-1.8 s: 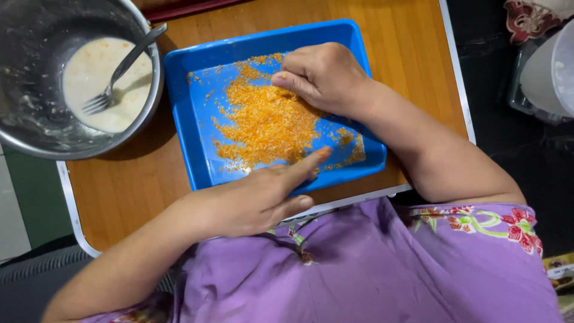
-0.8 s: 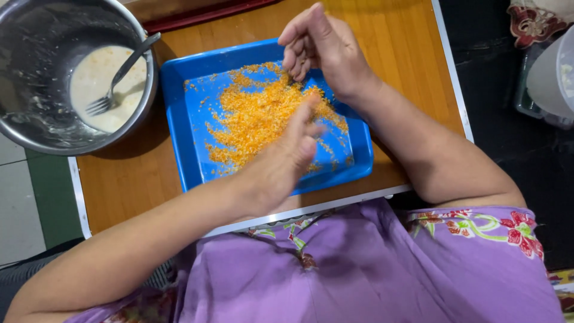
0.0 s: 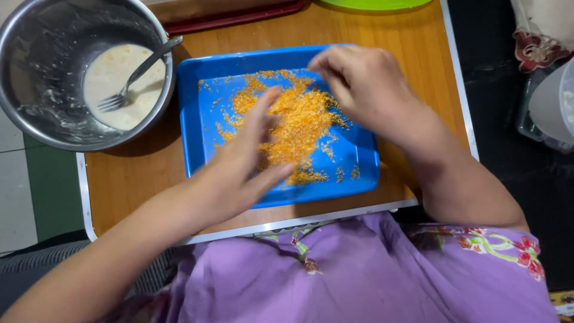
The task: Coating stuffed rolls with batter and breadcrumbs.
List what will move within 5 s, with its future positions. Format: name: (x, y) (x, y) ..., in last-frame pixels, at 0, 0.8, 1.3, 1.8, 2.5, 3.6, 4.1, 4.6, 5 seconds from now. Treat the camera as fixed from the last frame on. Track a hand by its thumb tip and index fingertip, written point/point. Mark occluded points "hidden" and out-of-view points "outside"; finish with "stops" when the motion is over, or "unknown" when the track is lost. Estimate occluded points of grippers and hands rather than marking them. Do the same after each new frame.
blue plastic tray: (278, 127) (277, 125) (275, 120) (278, 112) (278, 112) (278, 112) (277, 110) (278, 108) (285, 108)
pile of orange breadcrumbs: (289, 124) (280, 129) (277, 125) (284, 123) (278, 122) (276, 127) (291, 125) (283, 124) (275, 124)
left hand: (292, 171)/(275, 90) (236, 117)/(227, 68) (238, 84)/(221, 41) (249, 79)/(238, 35) (230, 103)/(234, 68) (247, 132)/(276, 92) (263, 143)/(275, 94) (236, 117)/(251, 69) (237, 110)/(247, 69)
right hand: (322, 71)/(317, 64) (326, 79)/(309, 64) (303, 79)/(284, 59) (302, 73)/(287, 61) (310, 99)/(290, 84) (305, 128)/(300, 125) (341, 95)/(334, 91) (318, 97)/(305, 94) (301, 132)/(293, 128)

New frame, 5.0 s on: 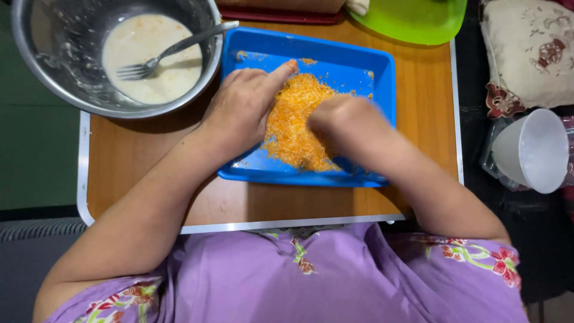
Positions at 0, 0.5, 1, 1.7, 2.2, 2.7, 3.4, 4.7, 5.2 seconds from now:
pile of orange breadcrumbs: (299, 121) (294, 114) (313, 118) (312, 112) (310, 105) (310, 105) (309, 131) (304, 114) (305, 114)
left hand: (268, 100)/(292, 63) (263, 95)/(289, 57) (277, 109)/(290, 64) (270, 93)/(289, 55) (278, 83)/(289, 49) (282, 80)/(291, 48) (269, 71)/(270, 31) (282, 83)/(284, 40) (280, 83)/(282, 41)
right hand: (323, 132)/(316, 128) (310, 143)/(298, 138) (367, 161)/(354, 156) (310, 166)/(280, 159) (286, 150)/(254, 142) (274, 159)/(246, 147) (257, 104)/(250, 80) (314, 107)/(312, 106) (318, 110)/(313, 110)

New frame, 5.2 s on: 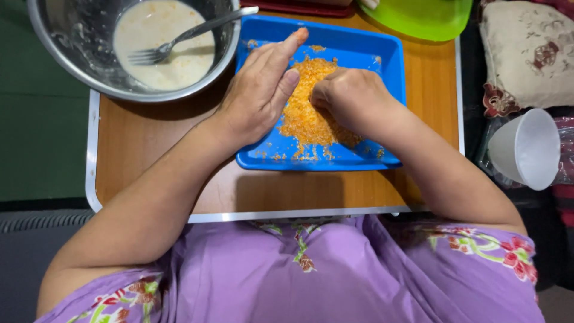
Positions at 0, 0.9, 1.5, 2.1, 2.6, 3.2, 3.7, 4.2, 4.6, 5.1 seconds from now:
pile of orange breadcrumbs: (313, 108) (320, 106) (326, 105) (324, 107) (325, 104) (325, 105) (322, 106) (319, 105) (320, 108) (320, 117)
left hand: (296, 73)/(300, 31) (296, 77)/(301, 36) (297, 78)/(302, 37) (300, 82)/(307, 40) (300, 80)/(306, 37) (300, 80)/(305, 36) stops
right hand: (326, 104)/(321, 103) (335, 94)/(332, 93) (361, 85)/(353, 78) (348, 92)/(344, 89) (363, 94)/(357, 91) (346, 76)/(345, 74) (335, 78)/(332, 77) (328, 91)/(328, 90) (337, 90)/(331, 85) (291, 111)/(286, 77)

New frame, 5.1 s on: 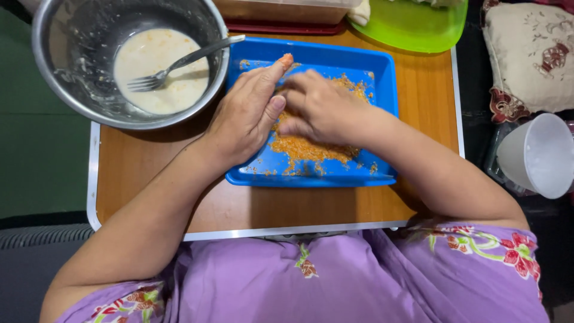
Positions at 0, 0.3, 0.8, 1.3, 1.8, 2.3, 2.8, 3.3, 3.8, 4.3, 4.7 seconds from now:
right hand: (284, 125)/(279, 93) (305, 129)/(292, 119) (329, 107)/(322, 99) (350, 149)/(340, 99) (331, 105)/(337, 100) (320, 140)/(302, 118) (310, 149)/(289, 121) (323, 135)/(308, 127) (336, 142)/(319, 110) (359, 90)/(340, 78) (350, 89)/(330, 72)

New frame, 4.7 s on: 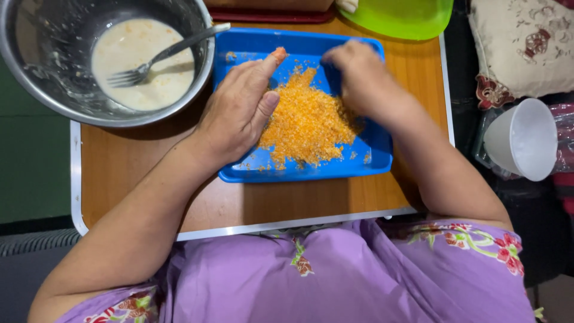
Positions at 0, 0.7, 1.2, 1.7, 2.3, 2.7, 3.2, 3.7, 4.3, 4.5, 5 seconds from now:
pile of orange breadcrumbs: (305, 121) (297, 126) (297, 129) (300, 138) (307, 110) (311, 104) (310, 125) (308, 125) stops
left hand: (277, 95)/(279, 52) (265, 83)/(267, 39) (261, 83)/(260, 35) (258, 81)/(260, 33) (263, 81)/(261, 37) (270, 83)/(268, 41) (270, 89)/(271, 43) (269, 87)/(267, 40) (264, 81)/(255, 38) (268, 83)/(258, 40) (267, 84)/(259, 41)
right hand: (343, 81)/(323, 64) (310, 79)/(290, 58) (291, 83)/(277, 65) (248, 93)/(240, 69) (264, 154)/(251, 149) (290, 160)/(271, 153) (364, 82)/(340, 77) (364, 97)/(351, 84) (360, 153)/(356, 148) (335, 148)/(338, 146) (350, 145)/(351, 144)

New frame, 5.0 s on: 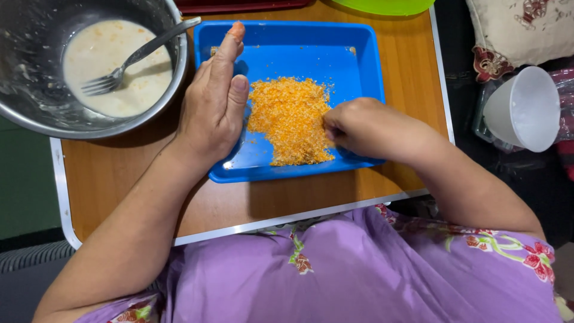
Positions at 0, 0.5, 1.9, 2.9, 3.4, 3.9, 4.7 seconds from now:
pile of orange breadcrumbs: (291, 118) (288, 116) (288, 119) (282, 120) stops
left hand: (244, 77)/(232, 32) (246, 79)/(232, 33) (261, 105)/(263, 76) (260, 130)/(266, 105) (256, 127)/(265, 100) (256, 123)/(262, 91) (262, 134)/(266, 70)
right hand: (340, 135)/(341, 133) (324, 150)/(321, 150) (313, 112)/(306, 105) (294, 130)/(290, 126) (296, 119)/(288, 114) (290, 120)/(276, 106) (288, 136)/(276, 130)

